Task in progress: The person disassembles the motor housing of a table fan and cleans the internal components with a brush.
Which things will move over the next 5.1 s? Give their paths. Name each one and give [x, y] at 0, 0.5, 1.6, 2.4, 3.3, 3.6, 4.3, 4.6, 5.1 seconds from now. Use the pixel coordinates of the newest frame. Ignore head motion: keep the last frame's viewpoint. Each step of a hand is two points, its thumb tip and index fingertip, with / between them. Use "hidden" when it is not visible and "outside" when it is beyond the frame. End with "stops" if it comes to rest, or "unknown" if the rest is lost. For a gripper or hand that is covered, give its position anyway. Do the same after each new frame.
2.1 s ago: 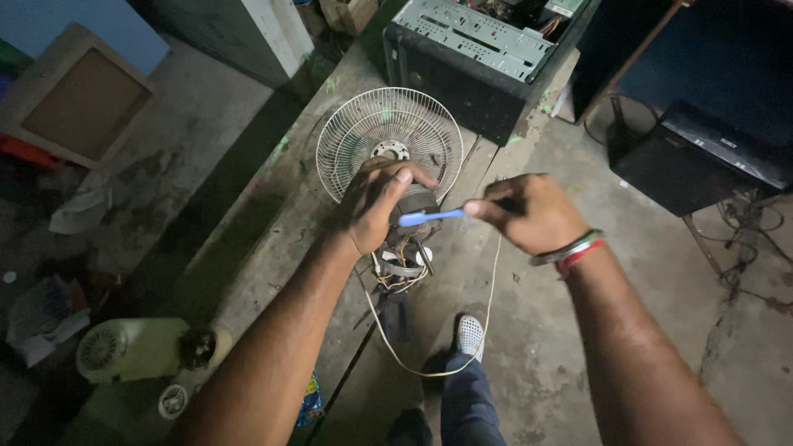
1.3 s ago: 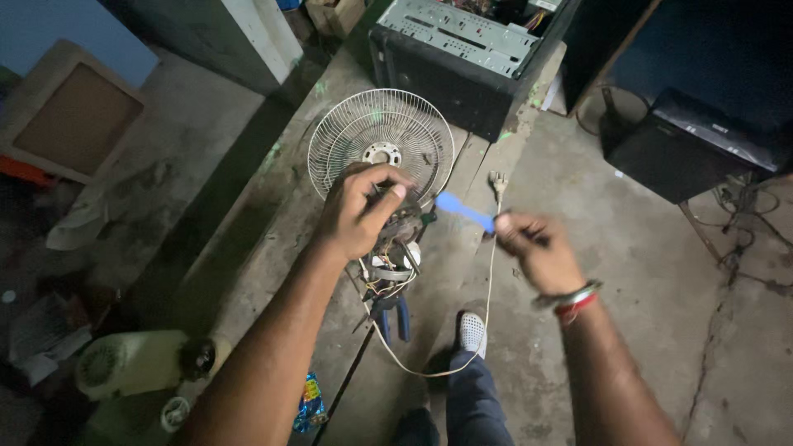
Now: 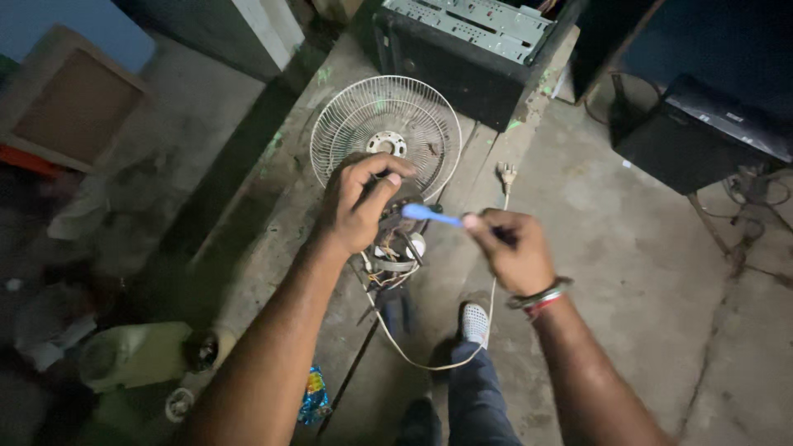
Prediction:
blue toothbrush: [444, 218] [439, 220] [426, 245] [411, 232] [396, 248] [413, 251] [395, 248] [396, 242] [397, 255]
fan motor with wires and cord: [392, 208] [386, 208] [368, 227] [356, 217] [364, 209] [362, 208] [381, 210] stops
left hand: [398, 178]/[411, 174] [389, 179]/[402, 175] [355, 199]/[373, 192] [336, 184]/[355, 179] [348, 177]/[363, 172] [342, 175]/[359, 172] [357, 175]/[370, 171] [355, 172]/[367, 169] [357, 169]/[370, 164]
right hand: [464, 223]/[481, 246] [460, 221]/[468, 243] [440, 252]/[438, 274] [423, 245]/[421, 260] [416, 255]/[419, 272] [430, 257]/[440, 276] [403, 279]/[388, 316] [408, 274]/[390, 309] [407, 278]/[401, 312]

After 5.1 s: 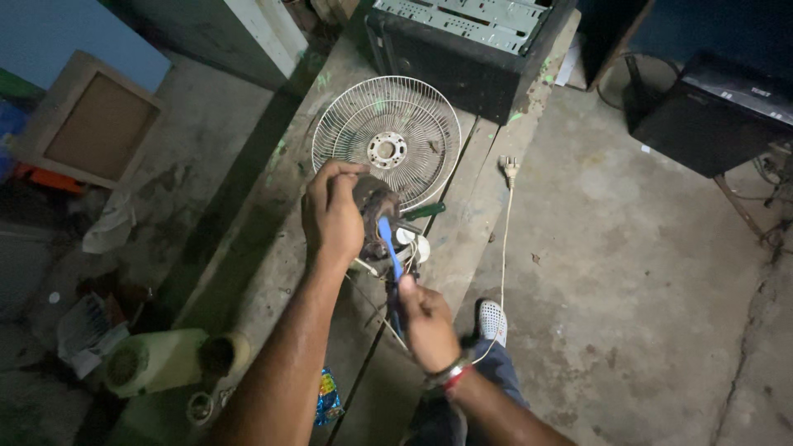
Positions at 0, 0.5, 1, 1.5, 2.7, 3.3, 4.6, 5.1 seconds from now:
blue toothbrush: [394, 258] [426, 269] [403, 260] [407, 250] [441, 217] [463, 229] [416, 244] [406, 244]
fan motor with wires and cord: [372, 209] [376, 213] [375, 214] [379, 220] [375, 218] [371, 222] stops
left hand: [346, 177]/[360, 171] [352, 176]/[364, 173] [354, 176]/[364, 174] [361, 183]/[367, 179] [358, 187]/[364, 182] [349, 189]/[359, 185] stops
right hand: [405, 280]/[401, 314] [431, 302]/[415, 328] [414, 287]/[404, 325] [415, 284]/[400, 321] [401, 240]/[407, 233] [463, 245]/[444, 253] [423, 244]/[428, 261] [421, 245]/[424, 262]

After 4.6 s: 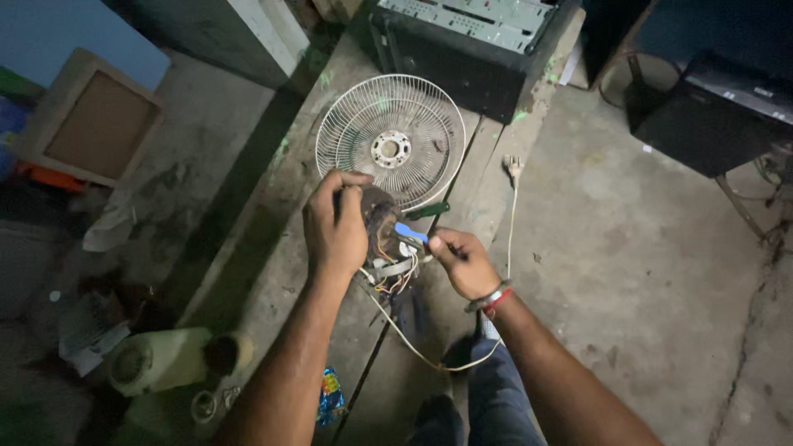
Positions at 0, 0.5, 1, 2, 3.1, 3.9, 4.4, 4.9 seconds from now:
blue toothbrush: [421, 238] [411, 238] [420, 238] [402, 297] [416, 215] [403, 227] [403, 243] [401, 254]
fan motor with wires and cord: [375, 219] [377, 220] [380, 218] [393, 208] [399, 207] [394, 202] [387, 202] [385, 198]
left hand: [354, 186]/[365, 180] [354, 186]/[368, 179] [362, 187]/[372, 181] [376, 174]/[383, 169] [380, 172]/[392, 162] [375, 166]/[387, 159] [362, 171]/[376, 162] [359, 172]/[373, 160]
right hand: [428, 239]/[432, 256] [426, 240]/[428, 257] [432, 247]/[428, 268] [417, 283]/[401, 315] [422, 241]/[407, 265] [409, 254]/[402, 275] [413, 264]/[410, 289] [411, 274]/[412, 298]

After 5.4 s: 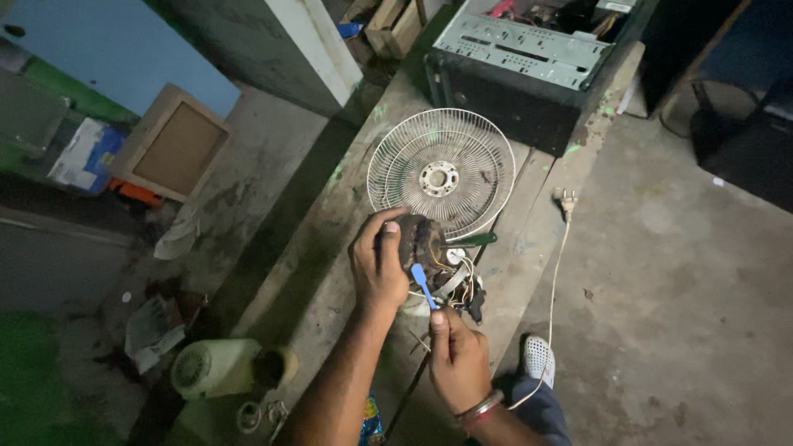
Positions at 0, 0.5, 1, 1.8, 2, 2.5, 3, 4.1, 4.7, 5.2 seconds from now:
blue toothbrush: [428, 294] [425, 288] [425, 274] [426, 284] [428, 285] [430, 281] [440, 272] [459, 305] [452, 271] [488, 297]
fan motor with wires and cord: [415, 244] [408, 247] [410, 258] [407, 252] [406, 254] [407, 256] [413, 256] [436, 262] [435, 271] [431, 279]
left hand: [392, 224]/[404, 210] [385, 227]/[397, 214] [391, 233]/[399, 223] [384, 228]/[392, 218] [389, 229]/[396, 220] [387, 231]/[391, 219] [390, 232]/[396, 222] [417, 237]/[424, 226] [413, 246]/[419, 235] [411, 256]/[426, 246]
right hand: [435, 313]/[434, 331] [436, 311]/[431, 329] [436, 298]/[431, 323] [433, 307]/[429, 338] [434, 310]/[429, 339] [443, 301]/[437, 327] [454, 295]/[452, 324] [469, 318]/[465, 342] [465, 293]/[459, 308] [514, 316]/[516, 319]

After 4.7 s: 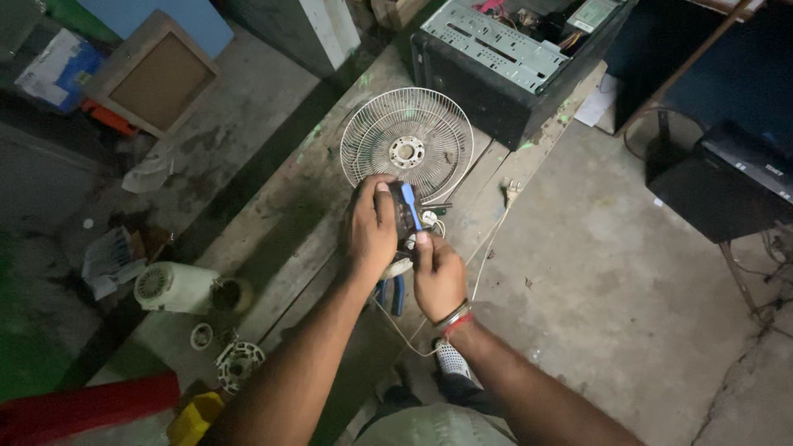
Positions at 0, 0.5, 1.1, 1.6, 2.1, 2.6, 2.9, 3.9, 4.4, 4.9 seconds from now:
blue toothbrush: [415, 216] [443, 243] [446, 193] [429, 207] [443, 195] [449, 191] [445, 195] [431, 209] [457, 187] [445, 194]
fan motor with wires and cord: [399, 212] [395, 220] [396, 230] [406, 225] [407, 223] [405, 224] [408, 224] [409, 218] stops
left hand: [382, 185]/[389, 178] [379, 196]/[395, 189] [383, 200]/[401, 200] [397, 190]/[413, 194] [398, 193]/[415, 195] [396, 195]/[412, 195] [401, 190]/[418, 192] stops
right hand: [422, 236]/[417, 250] [462, 262]/[464, 266] [459, 185]/[460, 178] [444, 197]/[442, 189] [456, 184]/[455, 175] [457, 180]/[456, 175] [452, 189]/[451, 184] [448, 202]/[447, 192] [468, 178]/[470, 177] [456, 189]/[454, 186]

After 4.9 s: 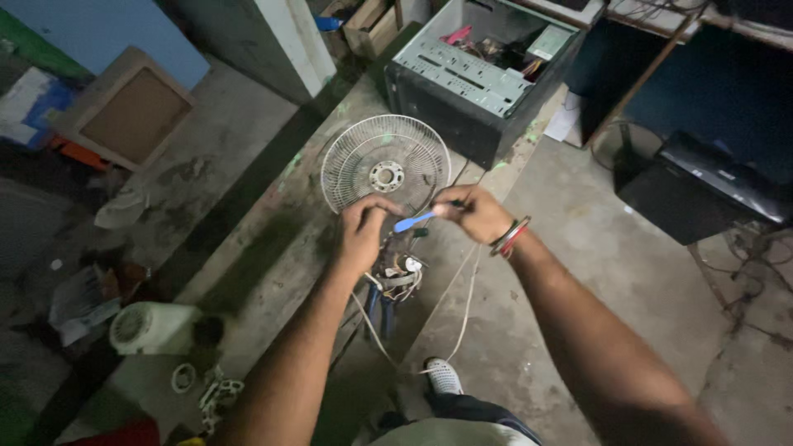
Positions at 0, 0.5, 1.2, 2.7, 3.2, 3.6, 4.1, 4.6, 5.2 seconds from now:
blue toothbrush: [424, 217] [417, 218] [435, 212] [432, 212] [414, 232] [434, 199] [475, 241] [494, 224] [468, 244]
fan motor with wires and cord: [389, 239] [392, 235] [388, 233] [383, 225] [384, 227] [382, 227] [401, 227] [417, 220] [409, 213]
left hand: [380, 209]/[395, 212] [382, 207]/[398, 210] [380, 207]/[396, 210] [373, 196]/[387, 199] [370, 196]/[385, 198] [366, 195]/[379, 197] [385, 195]/[379, 189] [402, 191]/[398, 186] [393, 183]/[389, 184]
right hand: [434, 212]/[431, 209] [429, 214]/[427, 212] [441, 207]/[442, 207] [443, 208]/[443, 204] [429, 227]/[429, 218] [450, 198]/[454, 194] [430, 231]/[435, 216] [445, 218]/[436, 219] [482, 246]/[452, 264]

